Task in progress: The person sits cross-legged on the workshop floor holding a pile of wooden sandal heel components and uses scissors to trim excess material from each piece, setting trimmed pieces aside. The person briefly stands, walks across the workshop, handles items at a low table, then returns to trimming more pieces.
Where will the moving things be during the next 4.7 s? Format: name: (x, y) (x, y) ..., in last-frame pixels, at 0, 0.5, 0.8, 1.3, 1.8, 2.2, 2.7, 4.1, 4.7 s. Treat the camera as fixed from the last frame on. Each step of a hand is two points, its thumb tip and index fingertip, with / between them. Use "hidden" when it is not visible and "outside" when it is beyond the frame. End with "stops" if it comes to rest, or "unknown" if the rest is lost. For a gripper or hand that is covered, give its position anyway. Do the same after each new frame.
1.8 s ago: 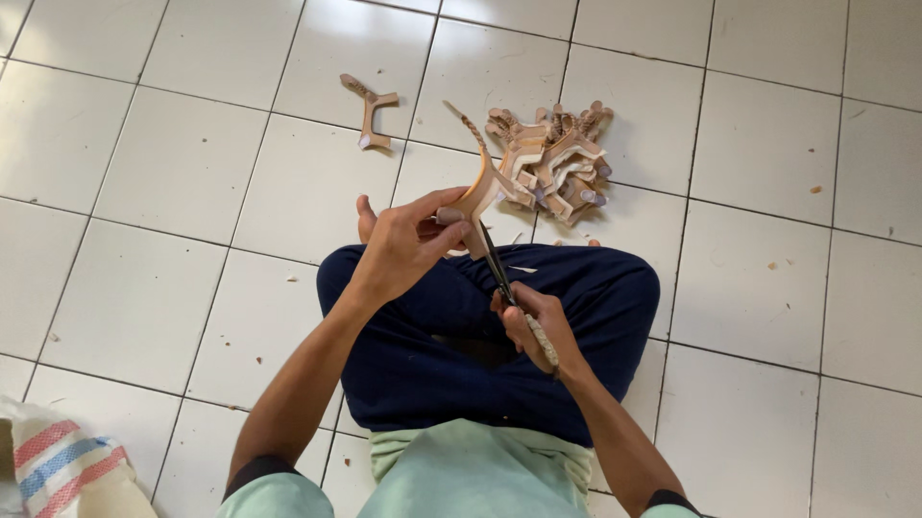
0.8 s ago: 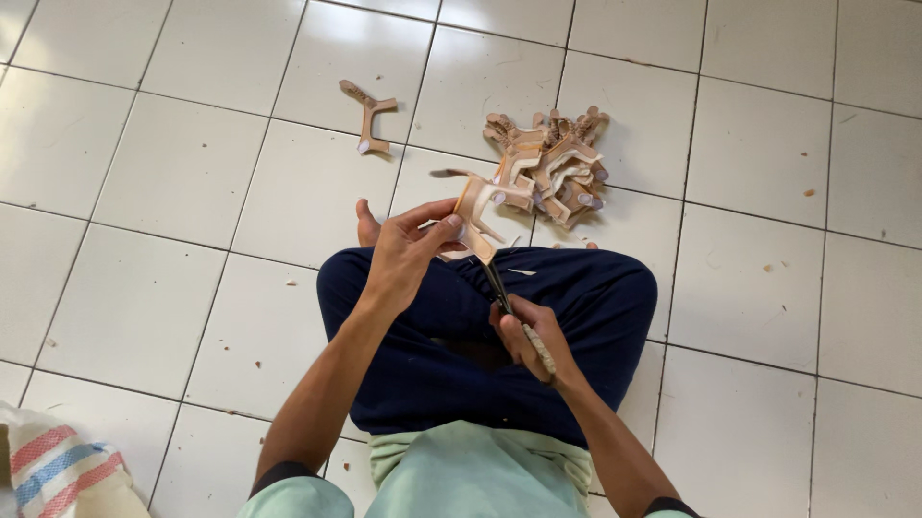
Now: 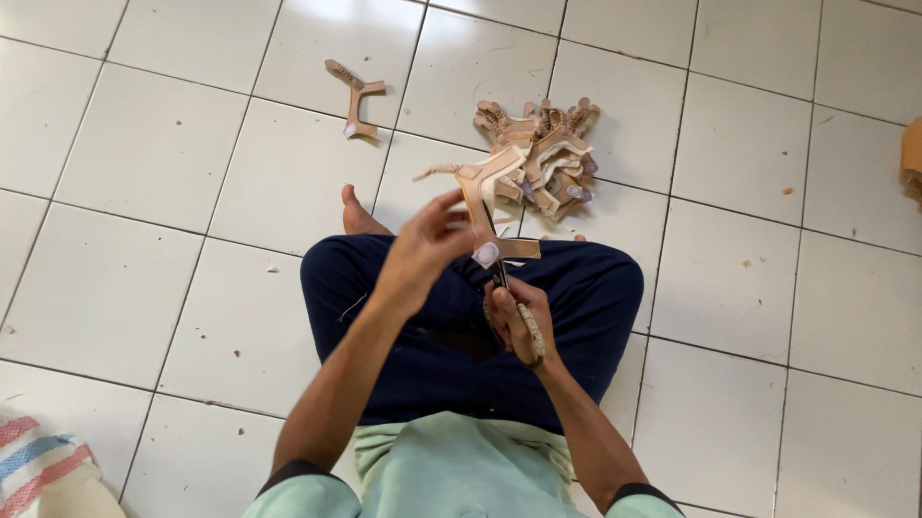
metal scissors with wrapped handle: (506, 285) (507, 286) (509, 294) (511, 269) (523, 274) (510, 282) (512, 284) (505, 305) (538, 273)
tan Y-shaped sandal piece: (483, 213) (478, 217) (474, 217) (509, 245) (440, 229) (438, 241) (442, 241) (449, 250) (345, 89)
left hand: (474, 226)/(472, 194) (462, 209)/(463, 192) (448, 199)/(448, 175) (479, 234)/(475, 223) (440, 193)/(437, 191) (454, 214)/(446, 215) (463, 212)/(455, 212) (455, 243)/(446, 229) (335, 62)/(313, 55)
right hand: (498, 290)/(485, 303) (499, 289)/(487, 304) (498, 291)/(484, 305) (512, 274)/(486, 281) (518, 276)/(505, 292) (507, 290)/(494, 296) (514, 300)/(493, 300) (498, 312)/(493, 324) (543, 278)/(521, 297)

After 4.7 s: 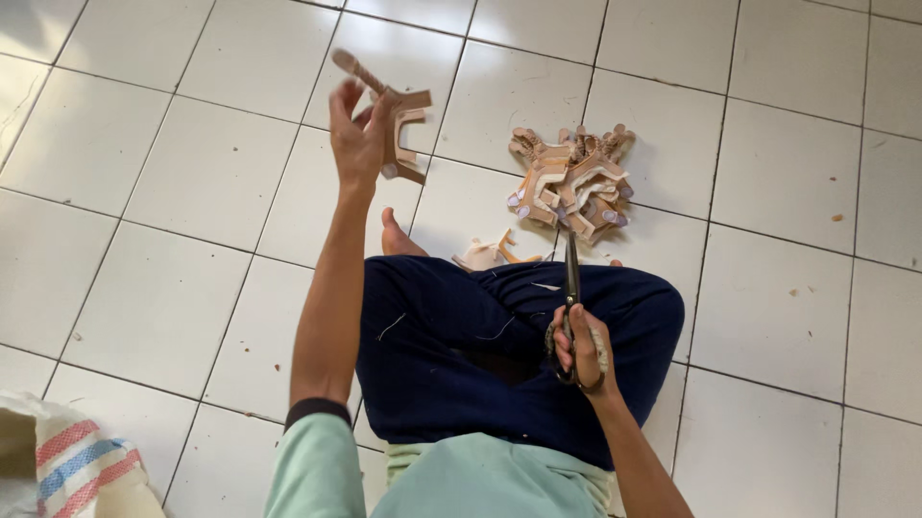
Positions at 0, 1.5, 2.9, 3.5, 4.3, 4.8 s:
metal scissors with wrapped handle: (573, 299) (616, 356) (618, 340) (617, 334) (545, 330) (570, 318)
tan Y-shaped sandal piece: hidden (602, 305) (616, 296) (580, 291) (497, 255) (530, 263)
left hand: (383, 97)/(362, 91) (603, 294)/(598, 290) (604, 289)/(599, 281) (558, 296)/(558, 264) (485, 251)/(485, 236) (524, 263)/(523, 248)
right hand: (579, 304)/(555, 323) (637, 358)/(595, 364) (644, 336)/(599, 348) (628, 334)/(598, 348) (526, 343)/(546, 323) (546, 337)/(580, 308)

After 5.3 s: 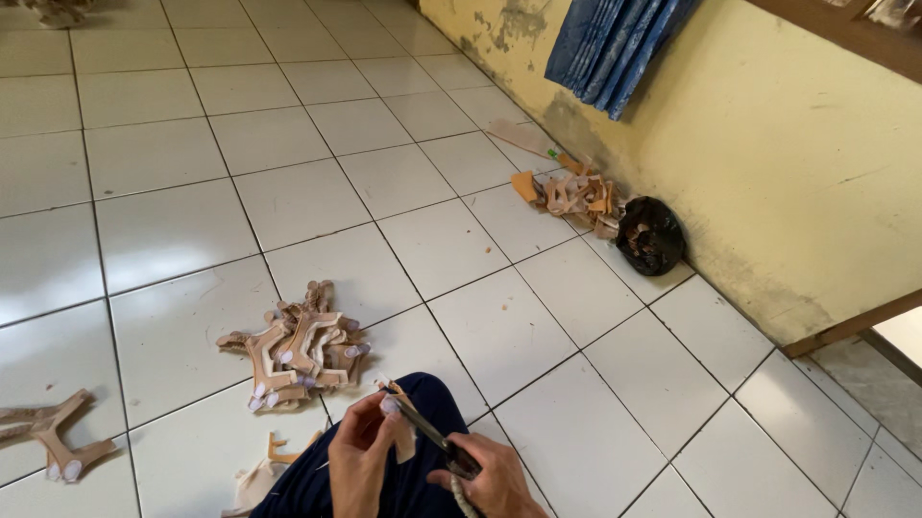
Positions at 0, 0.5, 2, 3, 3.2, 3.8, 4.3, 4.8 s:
metal scissors with wrapped handle: (444, 446) (458, 451) (459, 474) (450, 455) (445, 446) (440, 469) (365, 497) (372, 489)
tan Y-shaped sandal piece: (398, 422) (412, 423) (389, 408) (394, 424) (391, 423) (330, 429) (246, 457) (263, 458)
left hand: (392, 416)/(385, 396) (403, 416)/(399, 401) (407, 450)/(408, 439) (383, 405)/(378, 406) (375, 401)/(373, 408) (364, 447)/(366, 447) (289, 447)/(277, 434) (290, 452)/(284, 431)
right hand: (430, 482)/(451, 440) (442, 483)/(461, 441) (471, 467)/(451, 498) (461, 437)/(445, 477) (454, 422)/(436, 466) (435, 482)/(428, 492) (365, 507)/outside (372, 505)/outside

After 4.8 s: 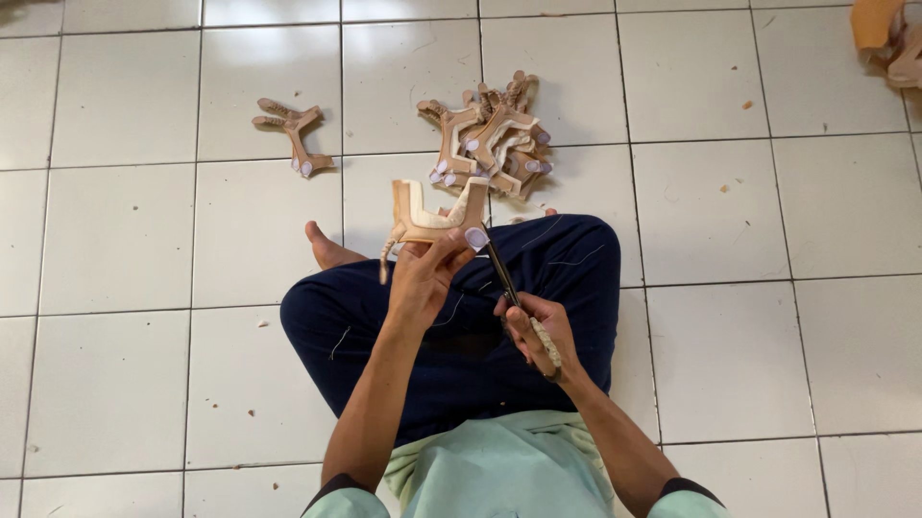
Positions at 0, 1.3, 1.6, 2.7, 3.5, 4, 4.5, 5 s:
metal scissors with wrapped handle: (513, 298) (511, 291) (513, 277) (466, 331) (467, 189) (428, 168) hidden hidden
tan Y-shaped sandal piece: (435, 227) (415, 219) (419, 217) (379, 248) (377, 125) (378, 104) (378, 104) hidden
left hand: (458, 233)/(457, 212) (443, 232)/(450, 225) (440, 238)/(432, 223) (374, 303)/(354, 253) (385, 121)/(380, 111) (355, 73)/(348, 63) outside unknown
right hand: (511, 311)/(498, 317) (519, 300)/(498, 311) (512, 291)/(502, 304) (466, 354)/(459, 348) (466, 205)/(459, 167) (420, 184)/(421, 162) outside unknown

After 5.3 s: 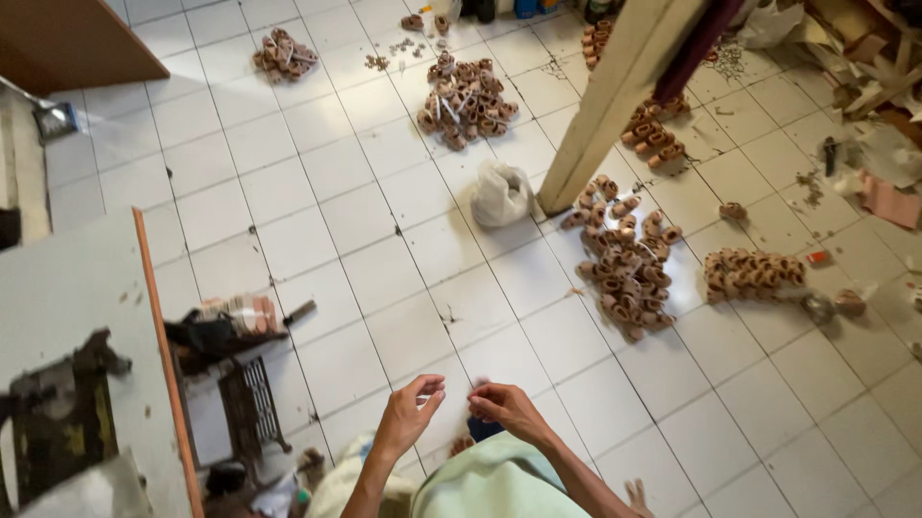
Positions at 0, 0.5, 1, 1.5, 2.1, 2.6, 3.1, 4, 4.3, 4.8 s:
left hand: (442, 390)/(441, 377) (370, 216)/(370, 210) (314, 51)/(319, 51) outside outside outside outside outside (491, 1)/(492, 8) (497, 0)/(498, 3)
right hand: (472, 396)/(468, 399) (412, 168)/(416, 170) (382, 88)/(388, 94) outside outside outside outside outside outside/(481, 8) (483, 10)/(484, 21)

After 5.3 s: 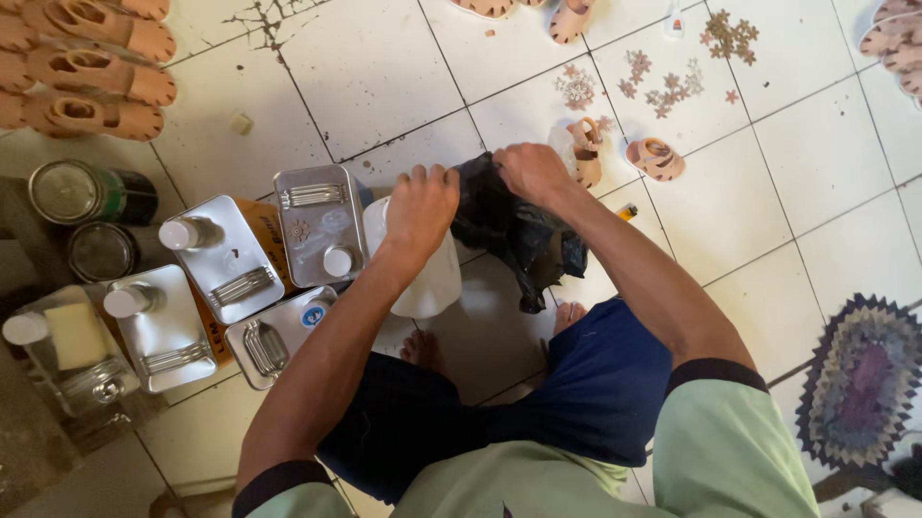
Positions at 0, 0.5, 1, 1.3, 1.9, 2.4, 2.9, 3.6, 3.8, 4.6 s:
black plastic bag: (511, 227) (512, 245) (512, 244) (507, 239) (502, 212) (544, 84) (544, 84) (544, 84) (544, 84) hidden
left hand: (442, 196)/(444, 185) (460, 199)/(455, 180) (448, 188)/(434, 177) (449, 190)/(438, 175) (444, 173)/(434, 169) (485, 201)/(490, 195) outside unknown
right hand: (502, 173)/(500, 166) (468, 230)/(457, 220) (466, 258)/(460, 246) (458, 237)/(450, 219) (453, 221)/(444, 185) (483, 280)/(470, 253) outside outside unknown

